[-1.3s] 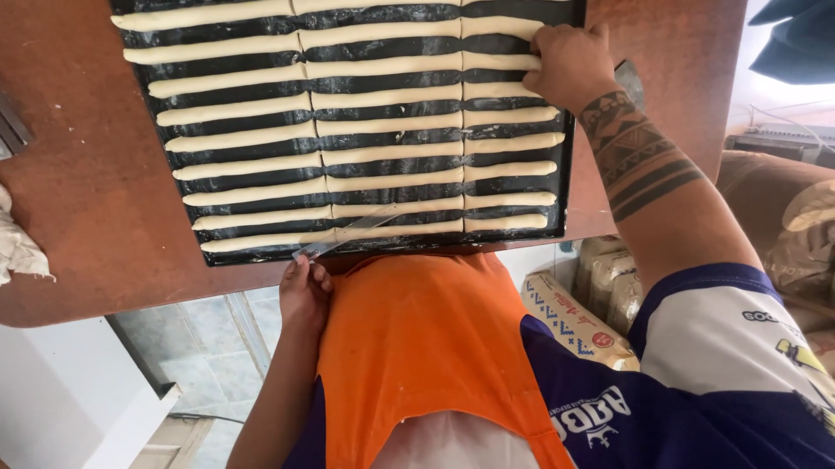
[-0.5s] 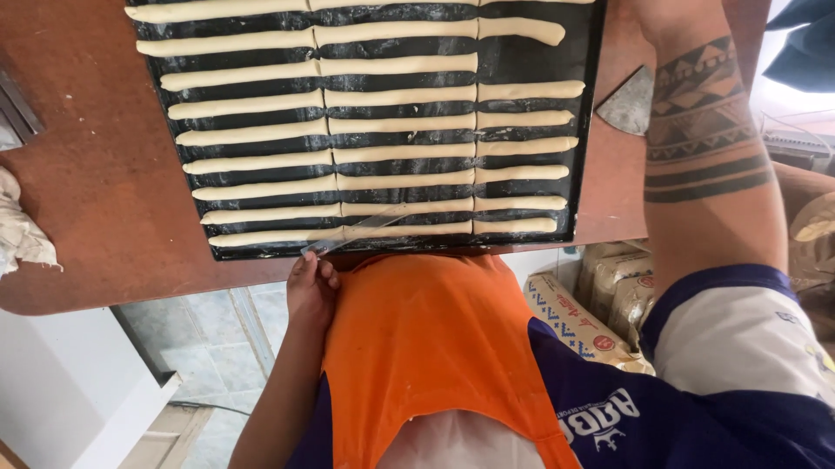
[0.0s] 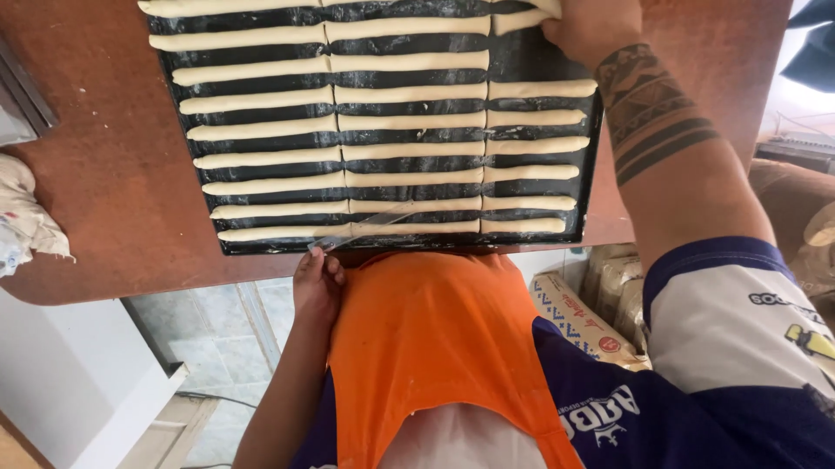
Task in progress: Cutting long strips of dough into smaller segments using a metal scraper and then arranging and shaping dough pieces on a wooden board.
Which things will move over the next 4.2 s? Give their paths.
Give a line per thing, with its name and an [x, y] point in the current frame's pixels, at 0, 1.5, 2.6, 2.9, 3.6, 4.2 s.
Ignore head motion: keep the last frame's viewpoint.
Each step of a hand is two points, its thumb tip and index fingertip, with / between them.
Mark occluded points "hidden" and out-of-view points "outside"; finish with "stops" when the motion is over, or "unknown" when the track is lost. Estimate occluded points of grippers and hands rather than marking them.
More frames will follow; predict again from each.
clear plastic ruler: [365, 225] [360, 244] [334, 286] [315, 297] [242, 359] [192, 402]
bunch of short dough pieces: [524, 17] [535, 140] [570, 238] [572, 312] [257, 366] [116, 326]
left hand: [317, 247]/[326, 251] [310, 265]/[318, 268] [280, 317]/[295, 314] [261, 330]/[275, 327] [150, 406]/[164, 397] [176, 444]/[188, 430]
right hand: [547, 21]/outside [552, 174]/[572, 149] [591, 257]/[602, 228] [591, 330]/[586, 259] [248, 402]/[239, 368] [119, 355]/[116, 352]

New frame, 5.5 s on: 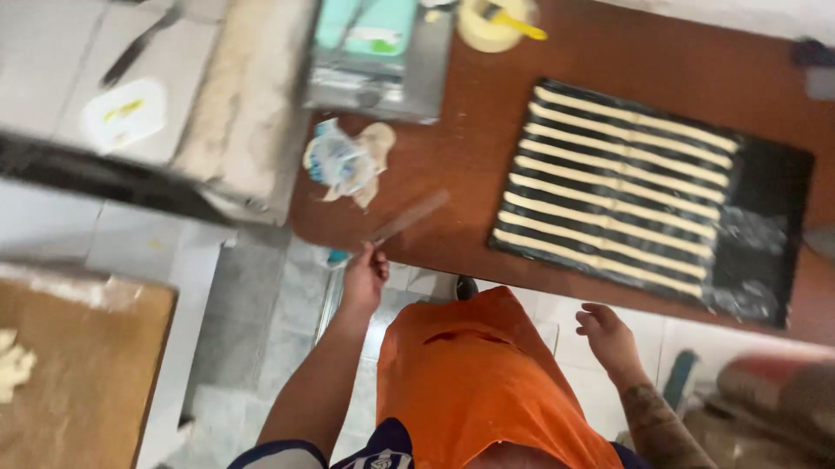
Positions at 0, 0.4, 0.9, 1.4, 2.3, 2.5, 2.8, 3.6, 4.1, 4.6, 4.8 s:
clear plastic ruler: [410, 218] [457, 165] [497, 177] hidden hidden hidden hidden hidden hidden [514, 218] [514, 218]
left hand: [368, 242]/[378, 246] [395, 185]/[396, 183] [390, 161]/[403, 167] [494, 329]/[497, 313] outside/[596, 448] outside/[604, 457] outside/[601, 455] outside outside outside outside
right hand: [577, 313]/[582, 306] [562, 437]/[559, 436] outside outside outside outside outside outside outside outside outside

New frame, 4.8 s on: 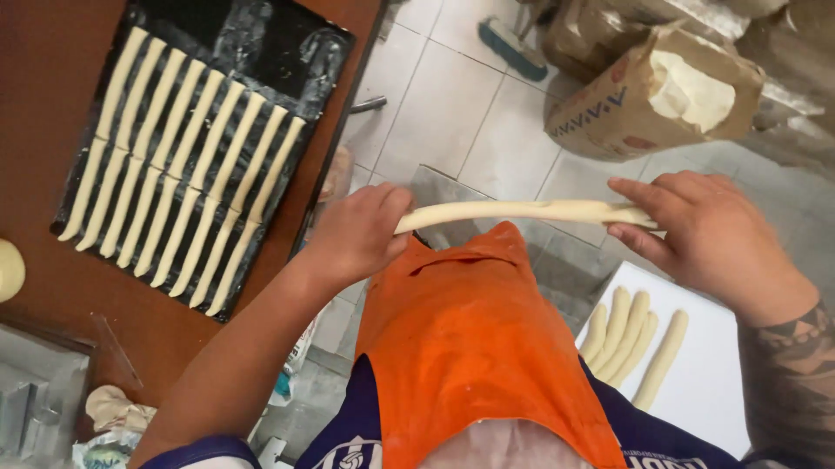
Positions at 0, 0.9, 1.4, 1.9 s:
long dough strip: [519, 210] [368, 123] [348, 102] [322, 77]
left hand: [398, 233]/[398, 217] [168, 100]/[172, 102] outside outside
right hand: [616, 238]/[621, 191] [521, 121]/[532, 109] [393, 99]/[382, 45] [438, 98]/[442, 95]

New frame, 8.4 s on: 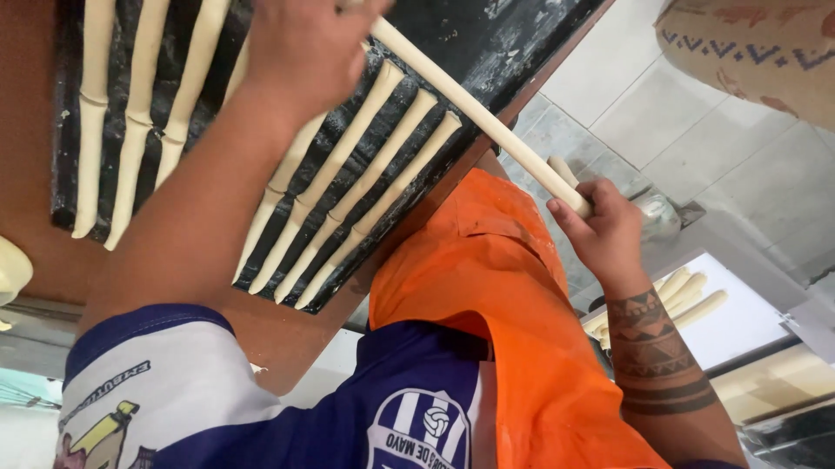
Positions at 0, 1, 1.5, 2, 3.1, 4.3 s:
long dough strip: [472, 108] [389, 39] [383, 36] [378, 31] [381, 33] [411, 56]
torn length of dough strip: hidden hidden hidden [520, 123] [538, 191] [534, 209]
left hand: [348, 34]/outside [483, 90]/[491, 102] [493, 99]/[486, 106] [476, 99]/[481, 105] [477, 91]/[488, 105] [407, 65]/outside
right hand: [554, 203]/[580, 204] [506, 154]/[503, 147] [480, 113]/[501, 149] [499, 120]/[547, 153] [544, 220]/[569, 247] [549, 224]/[571, 254]

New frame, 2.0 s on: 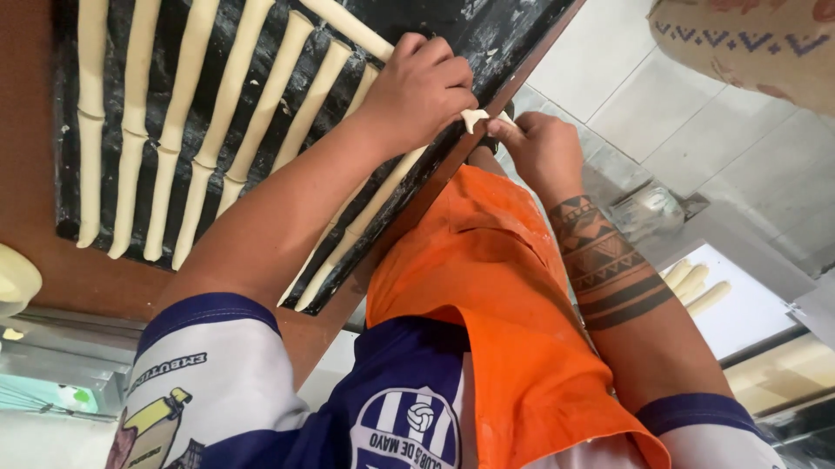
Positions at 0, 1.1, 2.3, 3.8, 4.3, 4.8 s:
long dough strip: [365, 38] [367, 40] [396, 61] [374, 32] [400, 56] [397, 39]
torn length of dough strip: [506, 121] [531, 187] [527, 205] [537, 204] [534, 207] [542, 209]
left hand: [462, 100]/[466, 105] [461, 92]/[473, 104] [390, 70]/outside [473, 157]/[480, 70] [376, 46]/[395, 27] outside
right hand: [486, 119]/[535, 150] [538, 216]/[564, 241] [543, 219]/[566, 248] [545, 220]/[569, 247] [550, 221]/[568, 249] [554, 219]/[576, 249]

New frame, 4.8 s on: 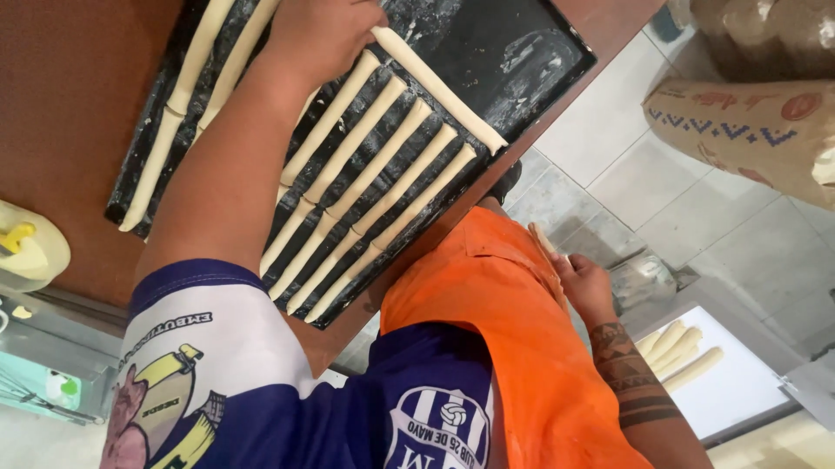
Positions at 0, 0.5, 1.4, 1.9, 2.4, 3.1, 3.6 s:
torn length of dough strip: [545, 242] [588, 265] [687, 299] [700, 330] [719, 343] [767, 355] [721, 317]
left hand: [368, 29]/[372, 21] [519, 222]/[543, 189] [644, 319]/[623, 293] [696, 336]/[691, 324] [688, 361]/[660, 340] [662, 343]/[631, 332] [567, 294]/[546, 304]
right hand: [556, 252]/[576, 282] [633, 273]/[590, 285] [681, 326]/[689, 305] [718, 346]/[741, 343] [738, 352]/[753, 343] outside outside

